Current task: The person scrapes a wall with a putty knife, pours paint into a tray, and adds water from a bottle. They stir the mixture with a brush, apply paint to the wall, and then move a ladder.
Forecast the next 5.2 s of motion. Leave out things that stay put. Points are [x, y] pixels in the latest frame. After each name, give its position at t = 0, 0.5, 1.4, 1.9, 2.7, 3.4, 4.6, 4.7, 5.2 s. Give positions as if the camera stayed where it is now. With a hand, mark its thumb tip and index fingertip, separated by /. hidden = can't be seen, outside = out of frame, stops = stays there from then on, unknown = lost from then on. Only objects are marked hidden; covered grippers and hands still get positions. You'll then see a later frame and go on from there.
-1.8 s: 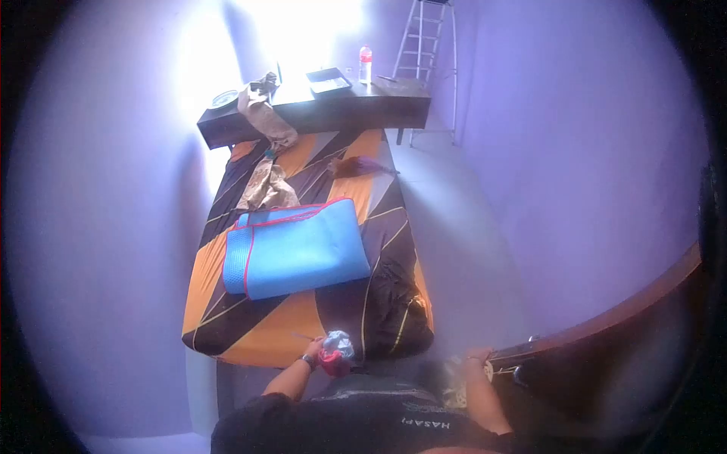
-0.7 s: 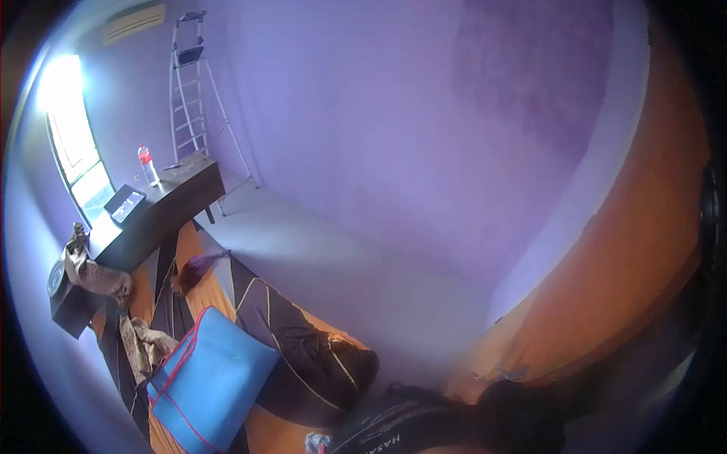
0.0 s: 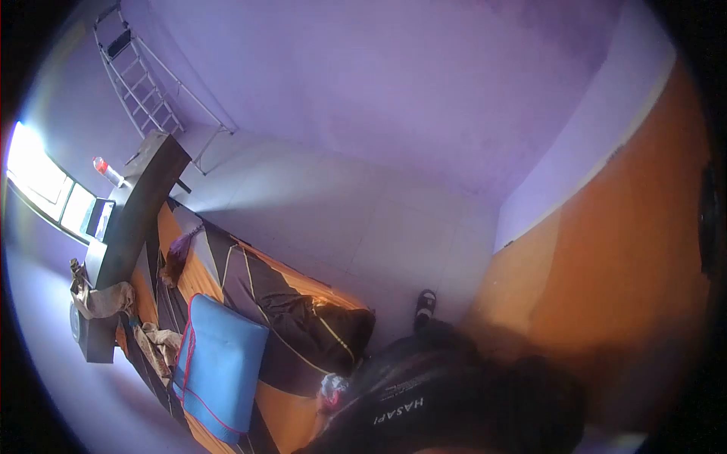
red and light blue rag: [333, 393] [347, 308] [289, 120] [236, 104] [191, 94] [151, 112] [140, 167] [142, 170] [128, 172]
metal putty knife: hidden hidden hidden hidden [180, 93] [140, 121] [133, 176] [134, 179] [121, 177]
left hand: [320, 378]/[320, 371] [328, 305]/[339, 299] [289, 110]/[289, 109] [240, 51]/[239, 53] [189, 90]/[187, 92] [148, 112]/[145, 117] [138, 169]/[138, 172] [140, 169]/[139, 176] [126, 171]/[125, 176]
right hand: [474, 357]/[479, 353] [438, 230]/[439, 226] [293, 109]/[291, 115] [255, 82]/[254, 90] [201, 88]/[203, 92] [156, 106]/[152, 103] [167, 102]/[168, 100] [169, 102]/[170, 100] [156, 103]/[158, 101]

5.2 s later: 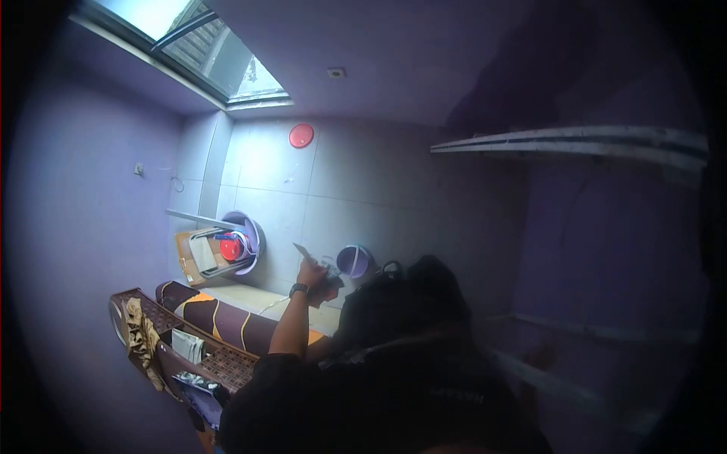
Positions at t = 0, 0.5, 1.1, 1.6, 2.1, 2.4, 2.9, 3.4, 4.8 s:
red and light blue rag: [327, 284] [400, 177] [416, 93] [440, 59] [390, 53] [397, 49] [390, 59] [424, 82] [365, 110]
metal putty knife: [306, 255] [377, 132] [446, 55] [499, 46] [531, 30] [539, 34] [476, 55] hidden [292, 289]
left hand: [326, 268]/[315, 260] [405, 149]/[403, 136] [441, 69]/[452, 66] [455, 41]/[472, 39] [416, 38]/[420, 50] [421, 43]/[424, 42] [411, 40]/[416, 44] [431, 69]/[442, 75] [385, 114]/[375, 127]
right hand: [531, 341]/[537, 339] [496, 272]/[500, 271] [453, 74]/[457, 70] [489, 43]/[499, 48] [520, 29]/[533, 33] [527, 31]/[539, 37] [479, 53]/[468, 60] [444, 83]/[446, 91] [281, 278]/[286, 283]

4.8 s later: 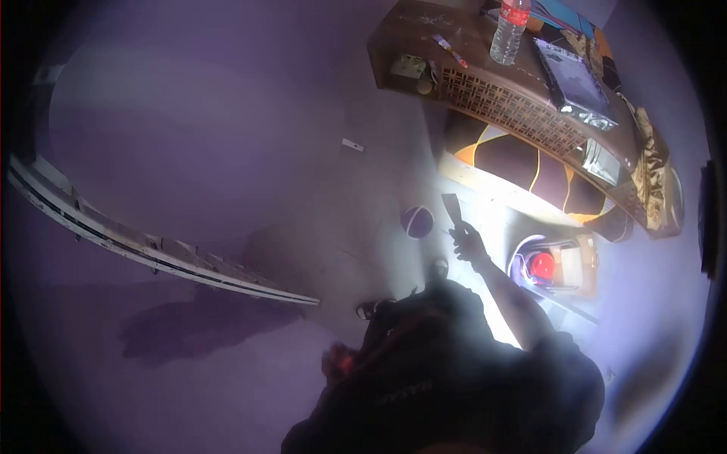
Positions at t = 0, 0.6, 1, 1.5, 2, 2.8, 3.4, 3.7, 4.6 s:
red and light blue rag: [342, 361] [329, 265] [341, 161] [375, 59] outside [419, 15] stops
metal putty knife: [454, 213] [416, 108] [410, 40] [416, 42] stops
paintbrush with red-tipped handle: [450, 50] [450, 50] [450, 50] [479, 49] [466, 229] [460, 324] [495, 282] [476, 244] [461, 210]
left hand: [321, 351]/[336, 343] [312, 267]/[312, 257] [331, 125]/[345, 126] [360, 31]/[360, 29] outside [431, 53]/[420, 39] [308, 246]/[310, 242] [381, 188]/[381, 189] [375, 191]/[375, 194]
right hand: [454, 229]/[456, 223] [427, 129]/[425, 109] [417, 46]/[419, 37] [475, 55]/[476, 55] [461, 241]/[463, 241] [455, 332]/[452, 333] [489, 287]/[490, 289] [477, 255]/[480, 257] [464, 210]/[451, 210]

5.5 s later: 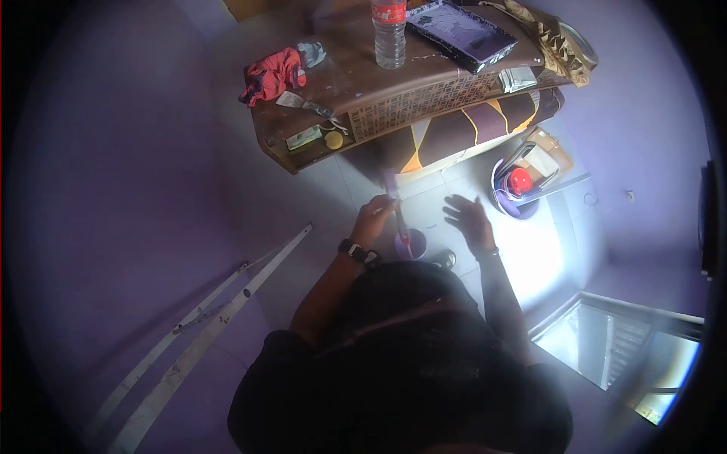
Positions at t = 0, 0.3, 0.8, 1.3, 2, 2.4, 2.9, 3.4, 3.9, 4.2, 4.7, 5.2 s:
paintbrush with red-tipped handle: [398, 212] [361, 206] [346, 231] [371, 240] [336, 287] [349, 312] [363, 336] [380, 286] [411, 297] [407, 300] [406, 296] [335, 218]
black paint tray with purple paint stains: [460, 33] [460, 33] [460, 33] [460, 33] [460, 33] [456, 33] [557, 101] [515, 260] [471, 250] stops
left hand: [392, 204]/[396, 200] [358, 205]/[363, 203] [343, 231]/[347, 228] [367, 239]/[368, 234] [332, 289]/[336, 286] [395, 355]/[384, 350] [364, 339]/[362, 334] [375, 282]/[377, 284] [409, 294]/[408, 293] [404, 295]/[404, 293] [403, 292]/[402, 287] [331, 216]/[328, 206]
right hand: [479, 198]/[452, 196] [525, 198]/[505, 183] [543, 131]/[522, 123] [522, 165]/[496, 164] [516, 104]/[506, 105] [456, 68]/[464, 61] [571, 160]/[567, 156] [518, 302]/[516, 300] [473, 275]/[475, 275] [481, 270]/[482, 276] [539, 280]/[525, 267] [413, 152]/[392, 152]

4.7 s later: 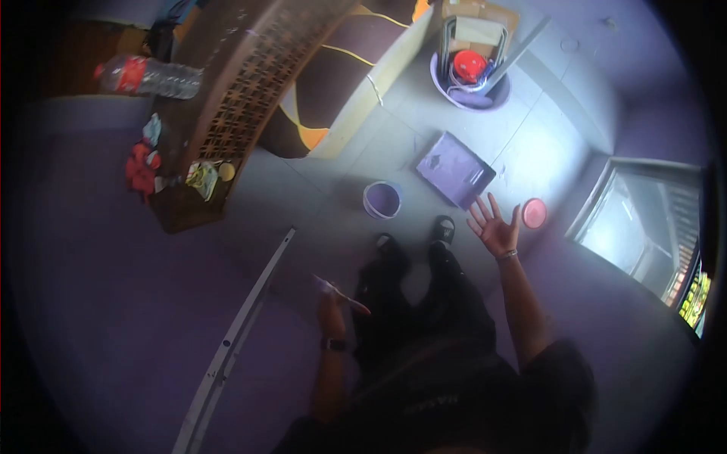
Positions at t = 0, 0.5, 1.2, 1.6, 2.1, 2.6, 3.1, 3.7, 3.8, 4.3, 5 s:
red and light blue rag: [143, 162] [143, 162] [119, 172] [109, 160] [149, 167] [135, 168] [149, 159] stops
paintbrush with red-tipped handle: [341, 295] [223, 267] [158, 260] [99, 213] [115, 175] [97, 181] [121, 190] [139, 223] [137, 217] [199, 185] [186, 173]
left hand: [333, 294]/[336, 286] [217, 270]/[217, 258] [155, 261]/[157, 252] [101, 219]/[96, 207] [113, 180]/[110, 171] [95, 186]/[93, 179] [121, 195]/[122, 185] [134, 225]/[141, 216] [135, 220]/[142, 215] [194, 188]/[209, 184] [182, 177]/[197, 161]
right hand: [519, 203]/[488, 192] [196, 201]/[202, 199] [96, 171]/[93, 168] [69, 163]/[79, 163] [110, 171]/[111, 157] [71, 141]/[85, 135] [86, 124]/[93, 144] [134, 146]/[131, 123] [138, 112]/[138, 89] [212, 172]/[217, 180] [246, 162]/[250, 174]

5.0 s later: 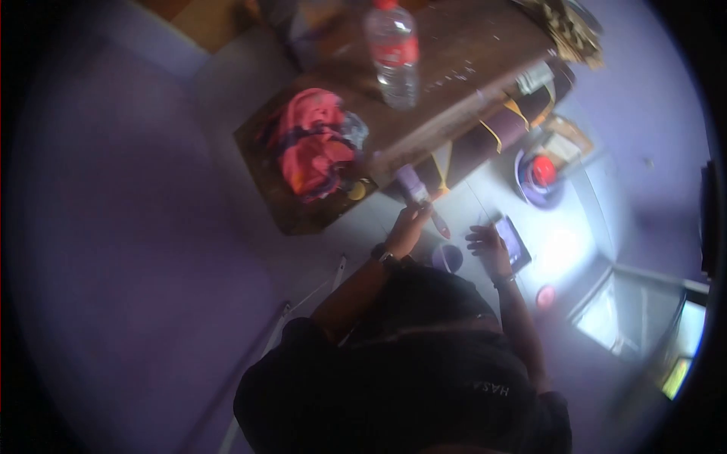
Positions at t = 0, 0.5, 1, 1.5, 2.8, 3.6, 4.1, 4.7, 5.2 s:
red and light blue rag: [317, 142] [298, 133] [318, 151] [308, 146] [308, 136] [300, 141] [330, 144] stops
paintbrush with red-tipped handle: [423, 200] [256, 169] [266, 126] [241, 117] [231, 112] [209, 110] [223, 117] [480, 243] [521, 309]
left hand: [427, 203]/[435, 193] [265, 166]/[267, 153] [278, 131]/[287, 126] [252, 120]/[263, 111] [246, 118]/[259, 112] [211, 116]/[220, 106] [230, 126]/[235, 117] [409, 227]/[413, 227] [422, 232]/[422, 234]
right hand: [490, 221]/[468, 226] [318, 141]/[308, 132] [291, 144]/[287, 139] [285, 132]/[282, 133] [264, 125]/[257, 110] [271, 137]/[277, 126] [253, 128]/[253, 124] [487, 253]/[480, 264] [523, 315]/[516, 323]

